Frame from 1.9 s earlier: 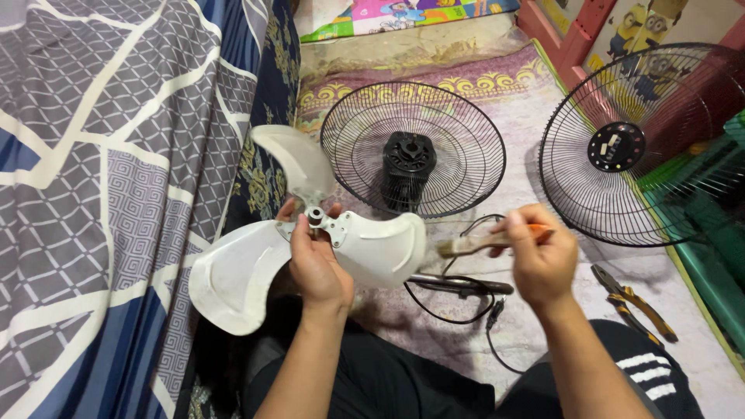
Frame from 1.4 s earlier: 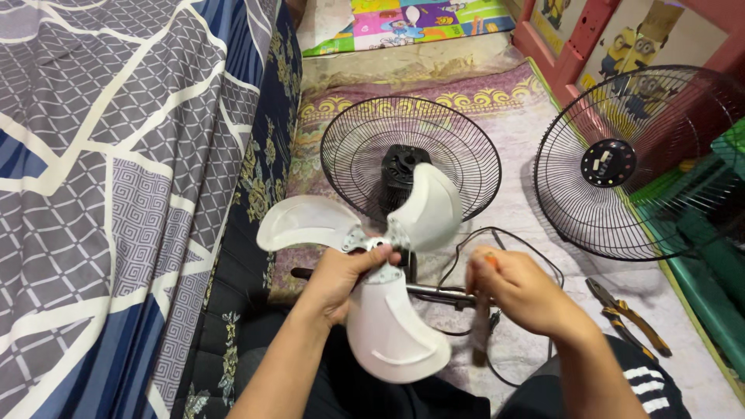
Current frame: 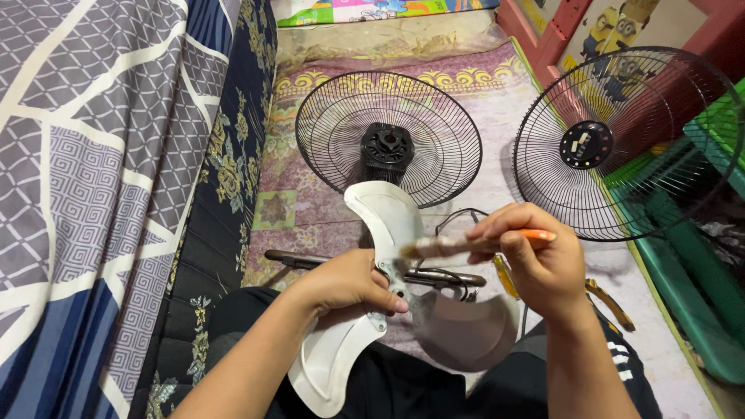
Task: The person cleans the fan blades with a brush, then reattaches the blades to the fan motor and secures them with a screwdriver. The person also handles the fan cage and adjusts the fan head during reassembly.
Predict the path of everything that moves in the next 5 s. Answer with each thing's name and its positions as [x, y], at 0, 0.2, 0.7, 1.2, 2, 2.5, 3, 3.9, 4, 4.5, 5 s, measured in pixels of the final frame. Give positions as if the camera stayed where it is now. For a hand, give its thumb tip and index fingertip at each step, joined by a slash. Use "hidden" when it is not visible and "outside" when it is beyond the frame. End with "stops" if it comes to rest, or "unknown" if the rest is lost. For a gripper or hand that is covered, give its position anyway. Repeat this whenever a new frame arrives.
three-blade metal fan propeller: [393, 296] [397, 298] [399, 305] [401, 316] [400, 335] [401, 337] [397, 341] [370, 281] [371, 265] [341, 161] [361, 91]
paintbrush with orange-tipped handle: [471, 244] [466, 255] [486, 249] [471, 257] [495, 220] [477, 226] [465, 227] [574, 175] [562, 191] [502, 213] [456, 239]
left hand: [401, 307]/[407, 279] [402, 315]/[409, 283] [404, 325]/[415, 286] [401, 338]/[414, 302] [395, 355]/[400, 322] [398, 357]/[393, 320] [392, 364]/[392, 329] [373, 307]/[386, 271] [370, 282]/[380, 247] [338, 173]/[339, 150] [348, 99]/[345, 77]
right hand: [506, 234]/[489, 235] [503, 228]/[487, 238] [543, 217]/[515, 226] [527, 226]/[500, 231] [528, 212]/[510, 214] [528, 214]/[506, 212] [524, 214]/[497, 216] [626, 166]/[611, 173] [586, 182]/[581, 184] [498, 226]/[489, 221] [459, 261]/[451, 259]

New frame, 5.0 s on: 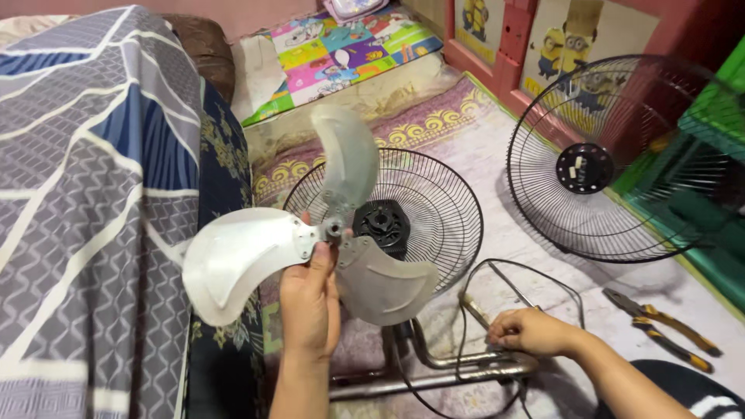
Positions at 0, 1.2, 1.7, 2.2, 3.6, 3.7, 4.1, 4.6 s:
three-blade metal fan propeller: [333, 229] [401, 191] [390, 199] [391, 203] [388, 208] stops
paintbrush with orange-tipped handle: [489, 326] hidden [517, 327] stops
left hand: [321, 247]/[313, 217] [391, 215]/[399, 200] [365, 208]/[377, 200] [370, 211]/[379, 204] [372, 214]/[375, 208] [373, 213]/[377, 206] [368, 214]/[377, 211] [364, 213]/[380, 208]
right hand: [500, 344]/[491, 343] [431, 251]/[423, 245] [373, 264]/[371, 257] [373, 260]/[370, 257] [379, 265]/[370, 258] [380, 266]/[372, 258] [381, 269]/[373, 267] [353, 268]/[351, 267]

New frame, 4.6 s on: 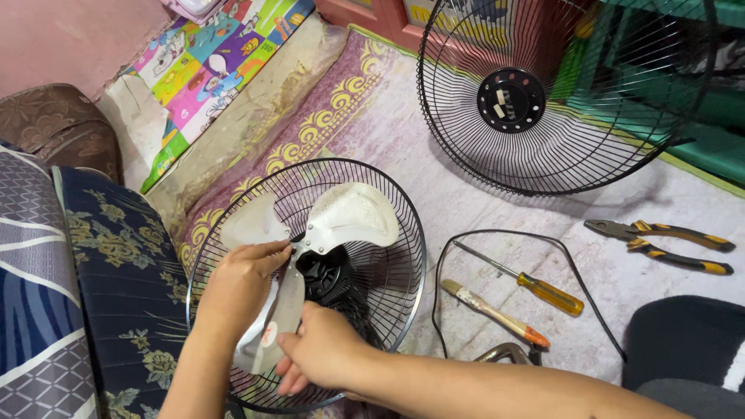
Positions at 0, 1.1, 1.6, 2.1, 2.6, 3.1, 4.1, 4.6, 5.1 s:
three-blade metal fan propeller: [296, 248] [302, 259] [297, 260] [296, 265] [300, 270] [280, 283] [273, 279] [273, 294] [273, 297]
black fan head with motor and rear cage: [320, 277] [309, 285] [316, 283] [319, 283] [325, 281] [324, 287] [299, 301] [281, 320] [281, 320]
left hand: [271, 264]/[289, 248] [289, 272]/[301, 229] [281, 263]/[288, 235] [323, 296]/[263, 251] [276, 301]/[284, 265] [265, 306]/[267, 268] [255, 320]/[257, 274] [274, 328]/[264, 288] [280, 333]/[260, 297]
right hand: [284, 336]/[288, 329] [399, 262]/[396, 234] [394, 279]/[387, 244] [402, 257]/[399, 223] [370, 323]/[369, 291] [378, 297]/[373, 257] [343, 313]/[345, 303] outside/[355, 395] outside

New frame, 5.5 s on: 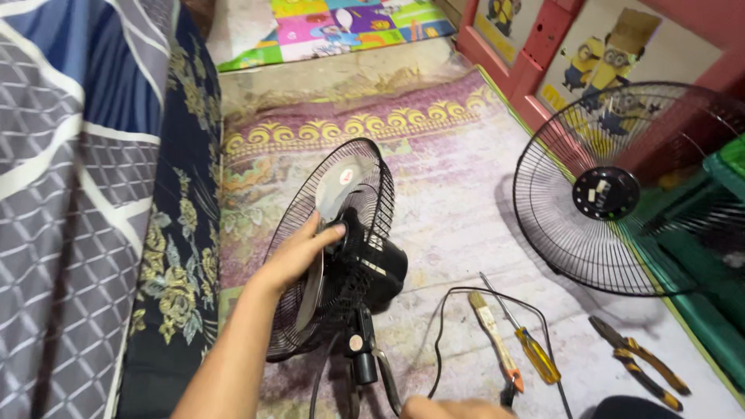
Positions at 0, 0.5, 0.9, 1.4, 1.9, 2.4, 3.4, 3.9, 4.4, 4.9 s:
three-blade metal fan propeller: [319, 233] [324, 241] [342, 243] [336, 232] [334, 235] [329, 241] [339, 237] stops
left hand: [330, 233]/[312, 217] [324, 261]/[325, 222] [338, 267]/[339, 226] [327, 230]/[329, 213] [326, 235]/[328, 228] [329, 233]/[325, 227] [332, 238]/[338, 230] [335, 240]/[340, 234] [335, 238]/[341, 234] [321, 227]/[334, 230]
right hand: [414, 416]/[412, 411] [532, 323]/[524, 308] [524, 317]/[525, 314] [466, 247]/[467, 235] [340, 226]/[337, 223] [344, 228]/[336, 230] [349, 231]/[344, 232] stops

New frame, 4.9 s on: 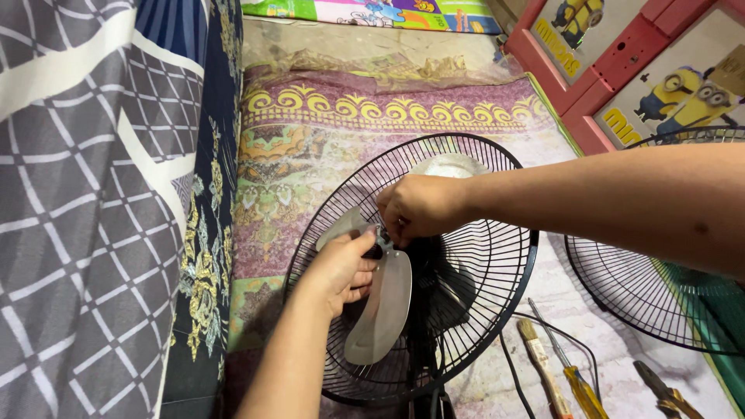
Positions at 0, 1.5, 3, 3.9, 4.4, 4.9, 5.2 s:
three-blade metal fan propeller: [383, 240] [377, 245] [385, 237] [381, 253] [386, 257] [459, 285] [473, 290]
black fan head with motor and rear cage: [416, 268] [412, 268] [411, 271] [409, 281] [414, 283] [495, 305] [515, 312]
left hand: [372, 232]/[377, 236] [347, 246]/[340, 242] [378, 259]/[377, 229] [377, 277]/[376, 238] [381, 279]/[385, 248] [463, 310]/[456, 276] [474, 307]/[477, 270]
right hand: [405, 246]/[400, 241] [395, 242]/[375, 230] [394, 234]/[372, 220] [635, 285]/[646, 265] outside outside [542, 287]/[548, 273]

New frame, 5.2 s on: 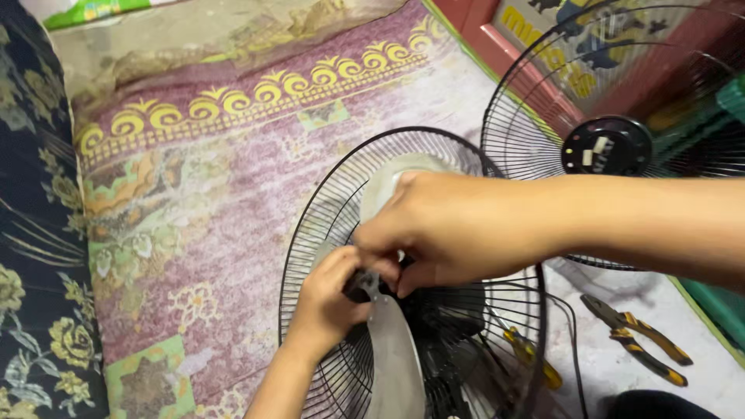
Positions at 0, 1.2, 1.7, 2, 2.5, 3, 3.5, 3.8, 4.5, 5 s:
three-blade metal fan propeller: [370, 284] [348, 270] [361, 266] [386, 262] [397, 253] [398, 250] [401, 246] [399, 246] [403, 245] [386, 254]
black fan head with motor and rear cage: [413, 303] [401, 286] stops
left hand: [376, 302]/[368, 260] [356, 288]/[325, 251] [416, 292]/[347, 251] [400, 279]/[369, 243] [386, 266]/[388, 277] [369, 258]/[387, 254] [373, 239]/[393, 246] [375, 235]/[391, 237] [373, 243]/[396, 237] [349, 261]/[377, 258]
right hand: [408, 292]/[409, 274] [368, 269]/[346, 253] [398, 255]/[400, 221] [419, 252]/[419, 220] [421, 258]/[414, 227] [425, 255]/[422, 228] [424, 253]/[421, 227] [423, 252]/[421, 224] [425, 251]/[421, 224] [440, 241]/[455, 199]

